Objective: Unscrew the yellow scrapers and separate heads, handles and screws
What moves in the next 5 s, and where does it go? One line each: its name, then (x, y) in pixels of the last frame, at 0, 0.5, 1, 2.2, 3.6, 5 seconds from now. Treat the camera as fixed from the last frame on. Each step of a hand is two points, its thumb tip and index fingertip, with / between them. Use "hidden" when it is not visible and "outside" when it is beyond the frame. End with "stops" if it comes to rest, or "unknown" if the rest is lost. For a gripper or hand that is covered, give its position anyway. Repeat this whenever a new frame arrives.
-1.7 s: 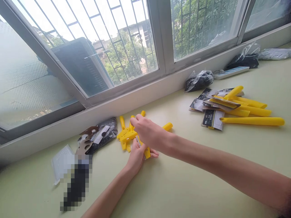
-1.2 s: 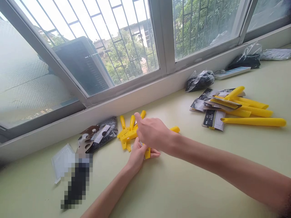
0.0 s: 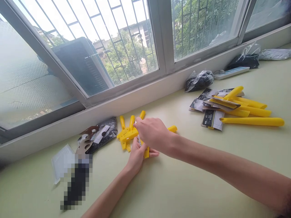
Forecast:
yellow scraper with metal blade: (147, 151) (147, 151) (147, 153) (146, 143) (145, 148) (146, 148)
right hand: (141, 129)/(140, 130) (143, 132)/(140, 128) (144, 139)/(141, 127) (134, 125)/(129, 126) (139, 123)/(134, 130) (140, 126)/(142, 127)

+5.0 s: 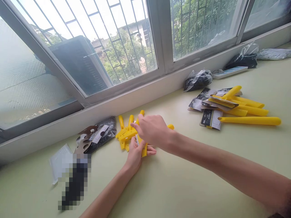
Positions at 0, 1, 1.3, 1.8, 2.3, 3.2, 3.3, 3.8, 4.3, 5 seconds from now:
right hand: (139, 126)/(141, 126) (134, 123)/(128, 120) (133, 120)/(131, 122) (136, 123)/(130, 127) (132, 127)/(127, 127) (141, 128)/(136, 125) (140, 129)/(137, 128) (138, 130)/(138, 128) (136, 129)/(138, 128) (141, 124)/(138, 125)

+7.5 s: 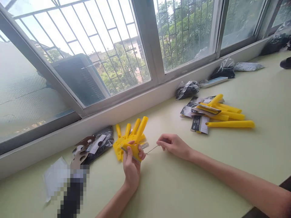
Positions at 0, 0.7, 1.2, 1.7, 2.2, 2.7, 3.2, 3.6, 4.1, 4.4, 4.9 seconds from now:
yellow scraper with metal blade: (135, 144) (143, 145) stops
small metal screw: (148, 153) (170, 151) stops
left hand: (131, 145)/(133, 143) (139, 144)/(142, 140) (142, 145)/(142, 142) (143, 145)/(143, 141) stops
right hand: (158, 142)/(160, 146) (164, 134)/(161, 142) (160, 145)/(158, 149) (161, 143)/(160, 148) (161, 143)/(160, 147) (161, 142)/(160, 146) (161, 141)/(160, 145) (161, 141)/(160, 146) (161, 141)/(160, 146) (161, 138)/(164, 144) (163, 135)/(176, 144)

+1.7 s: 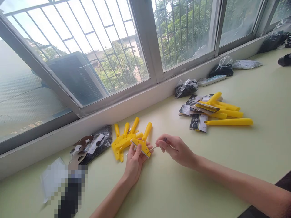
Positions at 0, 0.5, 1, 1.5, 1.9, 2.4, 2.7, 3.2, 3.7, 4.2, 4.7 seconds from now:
right hand: (159, 142)/(158, 147) (160, 142)/(158, 146) (160, 141)/(158, 145) (160, 140)/(159, 144) (160, 140)/(159, 145) (160, 140)/(159, 145) (160, 137)/(162, 143) (162, 134)/(175, 143) (162, 137)/(174, 145) (160, 143)/(167, 145) (160, 140)/(164, 143)

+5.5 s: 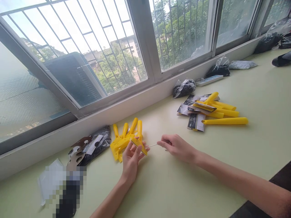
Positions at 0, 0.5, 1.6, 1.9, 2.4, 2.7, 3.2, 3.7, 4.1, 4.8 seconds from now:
right hand: (158, 142)/(166, 149) (158, 141)/(162, 146) (157, 140)/(162, 144) (158, 140)/(162, 145) (158, 141)/(163, 145) (157, 142)/(161, 144) (157, 141)/(163, 146) (158, 140)/(165, 147) (158, 140)/(165, 147) (158, 140)/(163, 144)

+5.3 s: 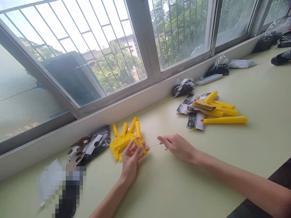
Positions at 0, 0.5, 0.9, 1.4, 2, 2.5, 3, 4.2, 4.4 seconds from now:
right hand: (158, 137)/(165, 147) (157, 141)/(166, 145) (157, 141)/(166, 145) (159, 141)/(163, 143) (158, 140)/(167, 145) (157, 143)/(163, 145) (157, 141)/(163, 145) (157, 142)/(164, 148) (157, 144)/(161, 145)

